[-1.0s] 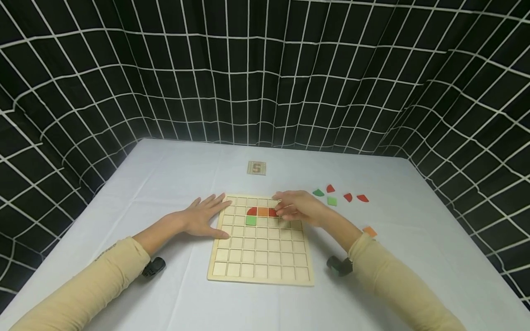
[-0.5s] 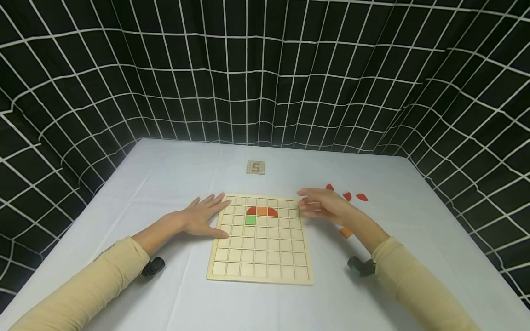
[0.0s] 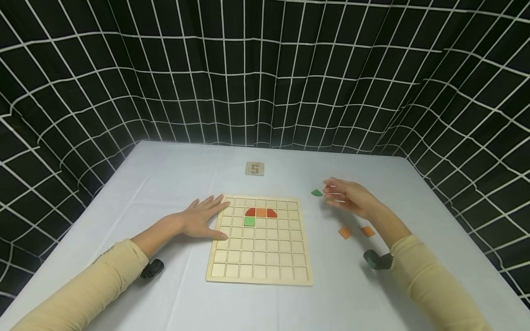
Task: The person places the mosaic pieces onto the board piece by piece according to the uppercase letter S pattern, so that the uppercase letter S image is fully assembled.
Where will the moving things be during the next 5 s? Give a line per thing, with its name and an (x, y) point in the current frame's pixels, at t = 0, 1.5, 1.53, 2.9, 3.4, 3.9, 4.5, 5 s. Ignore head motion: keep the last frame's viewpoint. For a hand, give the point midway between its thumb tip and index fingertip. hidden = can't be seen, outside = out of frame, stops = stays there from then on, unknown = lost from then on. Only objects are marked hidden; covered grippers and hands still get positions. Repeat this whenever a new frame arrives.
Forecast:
red quarter-circle tile: (360, 198) (360, 198) (360, 198) (360, 197) (351, 197) (337, 199) (316, 207) (302, 214)
right hand: (332, 183) (369, 187) (369, 187) (365, 197) (355, 196) (339, 199) (320, 208) (304, 215)

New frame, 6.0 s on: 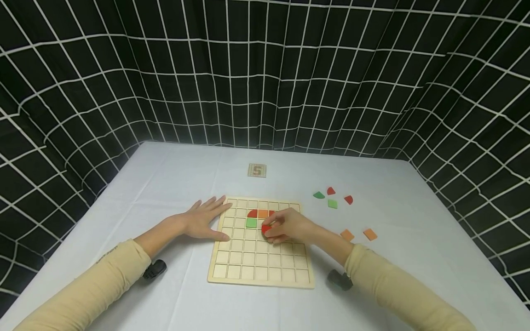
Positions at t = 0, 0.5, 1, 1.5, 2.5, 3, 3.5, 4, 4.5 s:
red quarter-circle tile: (266, 229) (256, 231) (250, 232) stops
right hand: (268, 232) (259, 235) (255, 233) (256, 233) (269, 220) (283, 210) (300, 200) (319, 194) (332, 200)

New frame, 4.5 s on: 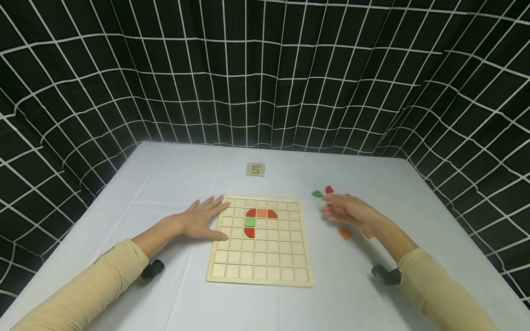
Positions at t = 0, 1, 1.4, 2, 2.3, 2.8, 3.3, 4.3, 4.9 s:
orange square tile: (345, 234) (345, 234) (345, 234) (348, 236) (349, 235) (349, 235) (349, 234) (344, 226) (321, 222)
right hand: (330, 199) (345, 211) (346, 216) (349, 231) (351, 233) (351, 233) (350, 232) (344, 225) (324, 221)

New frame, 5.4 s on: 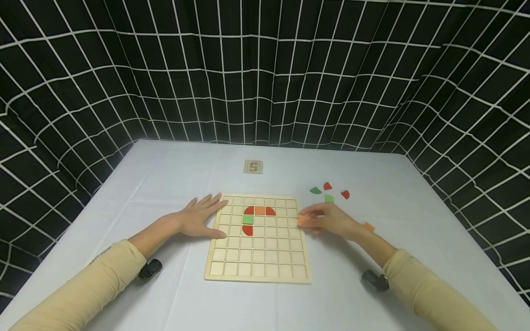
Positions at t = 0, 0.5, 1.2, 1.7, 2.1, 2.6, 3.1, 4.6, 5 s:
orange square tile: (303, 221) (287, 223) (266, 228) (260, 230) stops
right hand: (307, 220) (291, 223) (269, 228) (264, 230) (264, 229) (265, 227) (281, 214) (325, 175) (325, 180)

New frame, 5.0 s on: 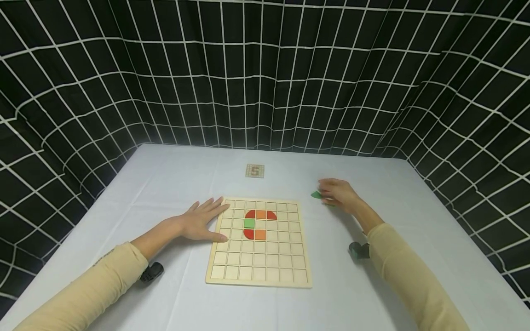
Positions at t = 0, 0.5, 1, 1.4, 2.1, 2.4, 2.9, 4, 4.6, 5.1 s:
dark green quarter-circle tile: (316, 195) (314, 195) (315, 195) (316, 195) (314, 201) (312, 203) (310, 207) (290, 222) (276, 230) (271, 233)
right hand: (326, 184) (320, 193) (319, 195) (320, 193) (319, 201) (316, 204) (314, 208) (296, 221) (282, 232) (278, 234)

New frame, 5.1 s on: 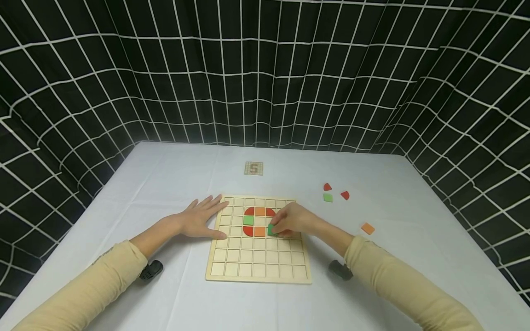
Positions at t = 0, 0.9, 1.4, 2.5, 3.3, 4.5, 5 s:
right hand: (277, 230) (275, 231) (286, 212) (334, 178) (335, 186) (329, 198) (328, 199)

